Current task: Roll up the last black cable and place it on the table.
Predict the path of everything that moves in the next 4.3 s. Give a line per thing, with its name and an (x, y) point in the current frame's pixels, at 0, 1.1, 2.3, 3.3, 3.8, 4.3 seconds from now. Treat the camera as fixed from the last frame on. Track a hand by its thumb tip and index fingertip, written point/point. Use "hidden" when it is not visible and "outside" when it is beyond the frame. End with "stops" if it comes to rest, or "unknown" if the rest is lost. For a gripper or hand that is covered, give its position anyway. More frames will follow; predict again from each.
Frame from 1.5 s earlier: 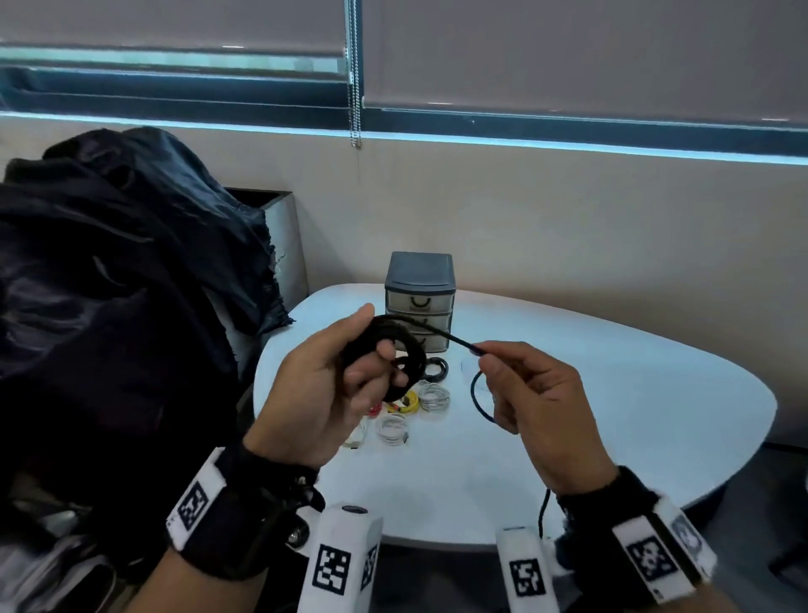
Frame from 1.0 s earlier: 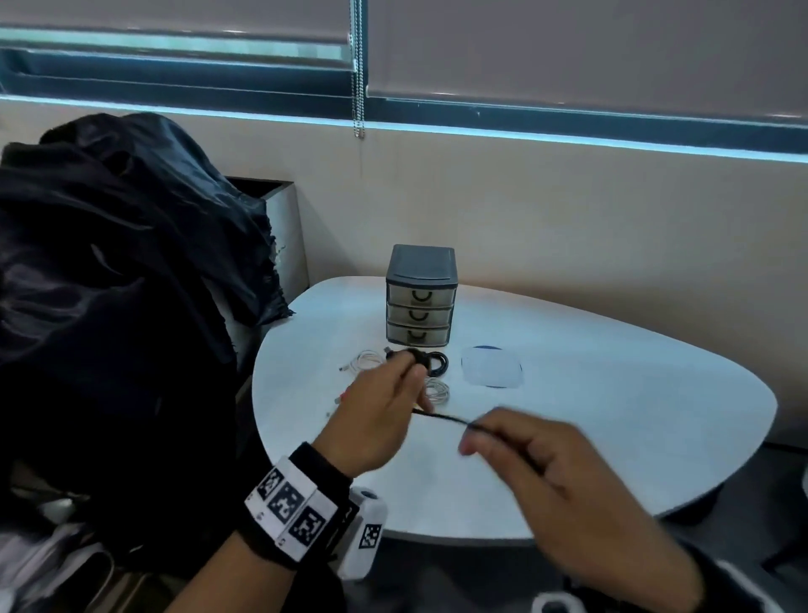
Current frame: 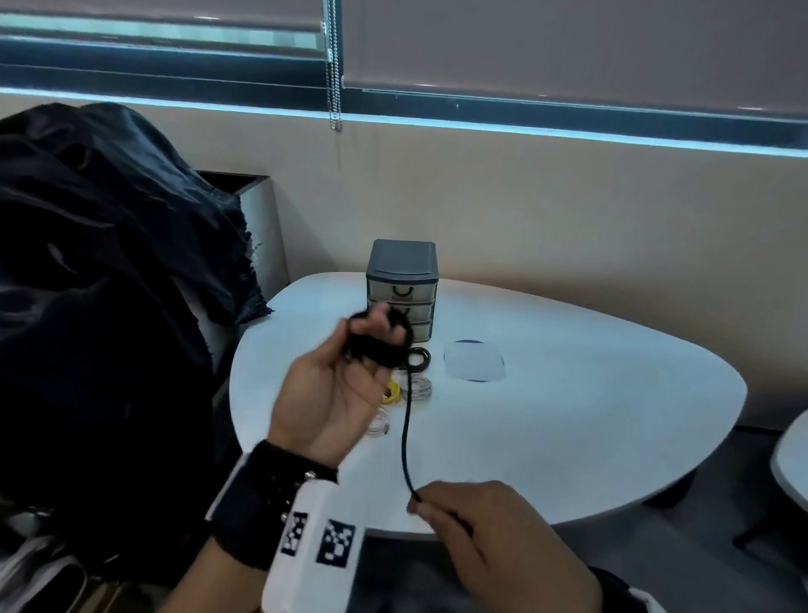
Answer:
large black cable coil: (379, 339) (432, 445) (441, 443) (379, 390) (440, 481) (464, 476)
left hand: (352, 322)/(386, 316) (427, 419)/(430, 470) (432, 414)/(451, 445) (355, 363)/(397, 381) (428, 410)/(445, 521) (445, 419)/(471, 499)
right hand: (420, 501)/(414, 508) (495, 390)/(485, 418) (471, 397)/(466, 419) (397, 513)/(384, 518) (451, 435)/(443, 457) (492, 407)/(470, 415)

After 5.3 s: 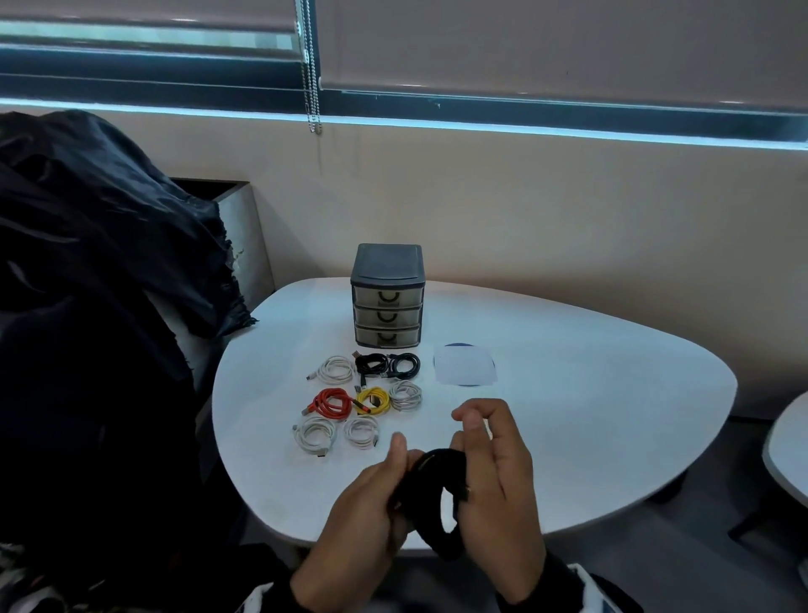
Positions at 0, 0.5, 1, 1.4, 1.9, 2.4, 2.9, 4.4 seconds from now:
large black cable coil: (434, 499) (418, 484) (425, 479) (424, 503) (432, 482) (419, 497) (417, 503) (418, 512)
left hand: (423, 445)/(450, 487) (419, 457)/(430, 455) (424, 469)/(431, 427) (426, 481)/(444, 457) (429, 455)/(448, 438) (413, 461)/(421, 478) (424, 465)/(436, 478) (419, 466)/(440, 472)
right hand: (467, 411)/(450, 427) (425, 461)/(452, 474) (448, 443)/(461, 466) (472, 454)/(465, 455) (433, 471)/(415, 444) (423, 469)/(404, 469) (459, 459)/(447, 468) (448, 473)/(440, 477)

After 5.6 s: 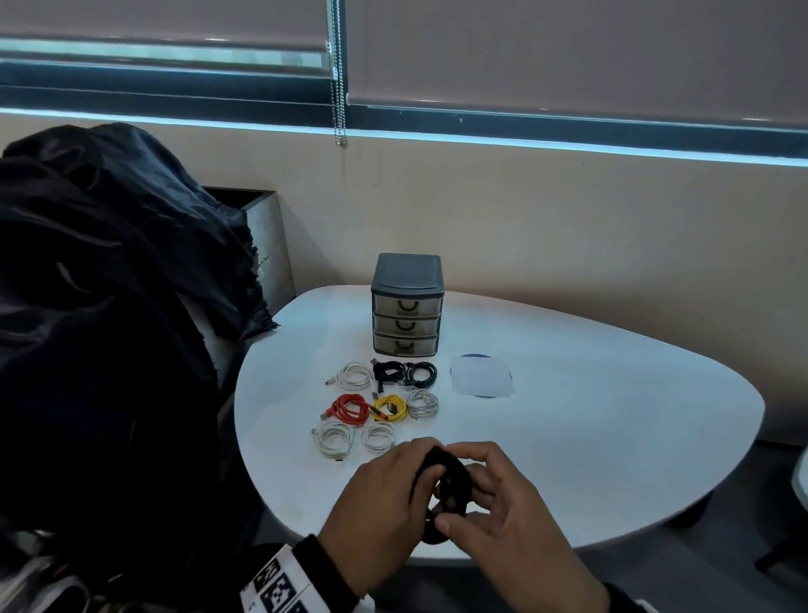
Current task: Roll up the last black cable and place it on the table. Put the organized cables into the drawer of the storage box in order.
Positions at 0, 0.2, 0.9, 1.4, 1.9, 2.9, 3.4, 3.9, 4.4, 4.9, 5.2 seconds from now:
large black cable coil: (442, 493) (430, 494) (454, 488) (429, 468) (455, 356) (458, 323) (421, 297) (402, 302) (394, 295) (401, 296) (401, 296)
gray three-drawer storage box: (407, 305) (407, 305) (407, 305) (407, 305) (407, 305) (410, 289) (409, 289) (407, 290) (410, 292) stops
left hand: (440, 464)/(452, 468) (429, 459)/(439, 471) (444, 473)/(458, 450) (430, 431)/(445, 428) (409, 321)/(408, 300) (415, 321)/(411, 316) (392, 310)/(388, 293) (392, 324)/(388, 284) (393, 319)/(384, 286) (367, 317)/(361, 313) (366, 396)/(370, 398)
right hand: (442, 522)/(444, 462) (443, 513)/(447, 459) (456, 470)/(454, 459) (455, 438)/(448, 440) (473, 333)/(478, 340) (479, 299)/(479, 307) (431, 271)/(437, 280) (404, 308)/(409, 300) (392, 300)/(387, 302) (441, 343)/(440, 349) (404, 417)/(402, 421)

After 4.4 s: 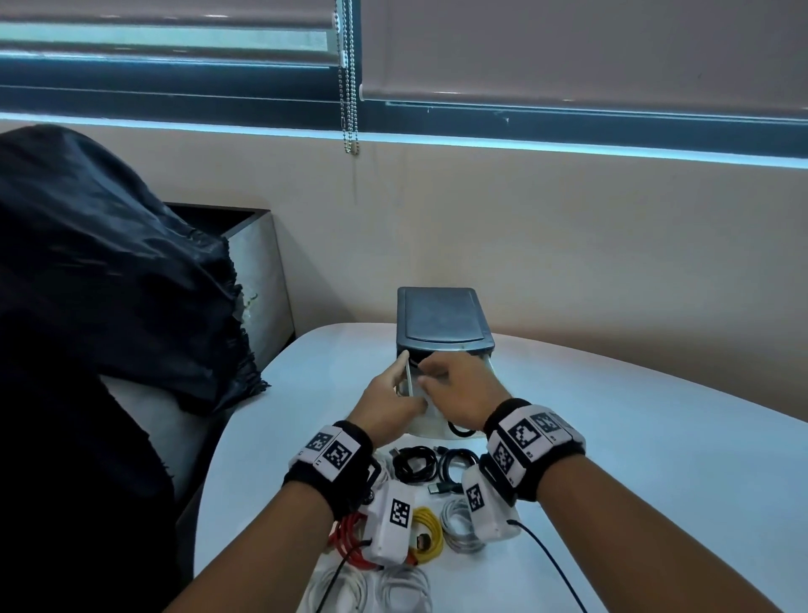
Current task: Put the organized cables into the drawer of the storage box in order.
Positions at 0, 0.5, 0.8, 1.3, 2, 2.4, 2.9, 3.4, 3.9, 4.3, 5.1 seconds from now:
small black cable coil: (457, 469) (457, 469) (457, 469) (457, 469) (457, 469) (460, 470) (571, 437) (448, 384) (461, 380) (468, 373) (637, 496)
gray three-drawer storage box: (442, 349) (445, 354) (445, 354) (445, 354) (445, 354) (445, 354) (445, 354) (445, 354) (445, 354) (443, 352) (546, 380)
left hand: (423, 401)/(409, 347) (390, 417)/(380, 404) (389, 563)/(397, 570) (398, 559)/(404, 562) (404, 437)/(412, 427) (422, 407)/(416, 380) (427, 401)/(417, 355) (421, 405)/(413, 357) (409, 380)/(411, 359) (421, 380)/(402, 359) (508, 359)/(517, 356)
right hand: (423, 376)/(415, 376) (505, 461)/(504, 472) (453, 604)/(448, 604) outside/(408, 603) (456, 526)/(465, 542) (496, 496)/(468, 469) (575, 448)/(580, 458) (457, 399)/(463, 391) (430, 411)/(456, 395) (447, 430)/(462, 417) (601, 355)/(574, 353)

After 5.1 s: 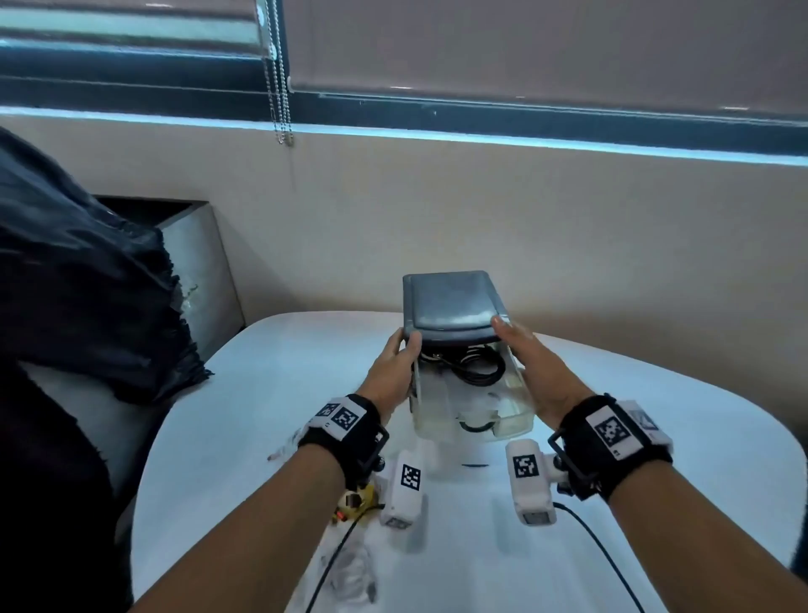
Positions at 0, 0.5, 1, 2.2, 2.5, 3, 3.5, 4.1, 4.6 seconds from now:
small black cable bundle: hidden hidden (363, 416) (494, 468) (501, 462) hidden hidden hidden hidden
gray three-drawer storage box: (460, 348) (494, 397) (494, 397) (494, 397) (496, 403) (491, 395) stops
left hand: (424, 330)/(433, 327) (388, 395)/(380, 413) (360, 416)/(354, 420) (491, 496)/(486, 466) (491, 483)/(466, 386) (482, 413)/(480, 373) (419, 388)/(420, 373) (266, 469)/(270, 472) (288, 484)/(292, 487)
right hand: (493, 319)/(481, 322) (496, 354)/(508, 335) (371, 404)/(364, 412) (503, 466)/(486, 471) (520, 393)/(520, 387) (522, 367)/(566, 413) (510, 406)/(520, 403) (335, 523)/(358, 528) (390, 502)/(395, 475)

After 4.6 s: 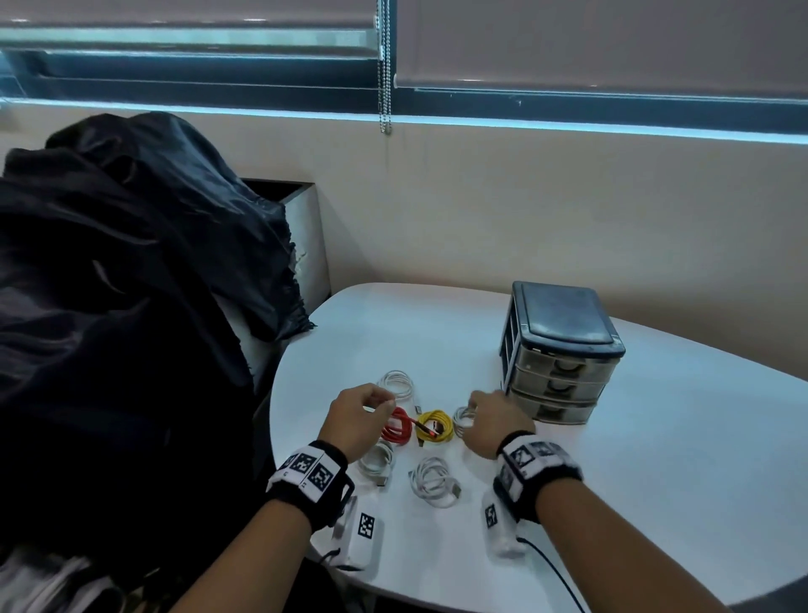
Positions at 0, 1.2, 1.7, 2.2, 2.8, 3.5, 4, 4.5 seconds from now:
gray coiled cable: (463, 421) (626, 421) (569, 402) (543, 385) hidden hidden hidden hidden
yellow coiled cable: (434, 426) (434, 426) (434, 426) (434, 426) (434, 426) (464, 408) (563, 397) (565, 386)
left hand: (392, 402)/(396, 404) (569, 433)/(572, 396) (539, 403)/(532, 358) (538, 404)/(547, 360) (464, 360)/(463, 351) (438, 371)/(444, 368) (545, 404)/(538, 384) (525, 399)/(518, 373)
right hand: (468, 430)/(472, 413) (609, 437)/(626, 440) (568, 414)/(580, 410) (552, 400)/(558, 405) (473, 383)/(476, 394) (463, 422)/(475, 422) (573, 406)/(589, 409) (543, 379)/(563, 387)

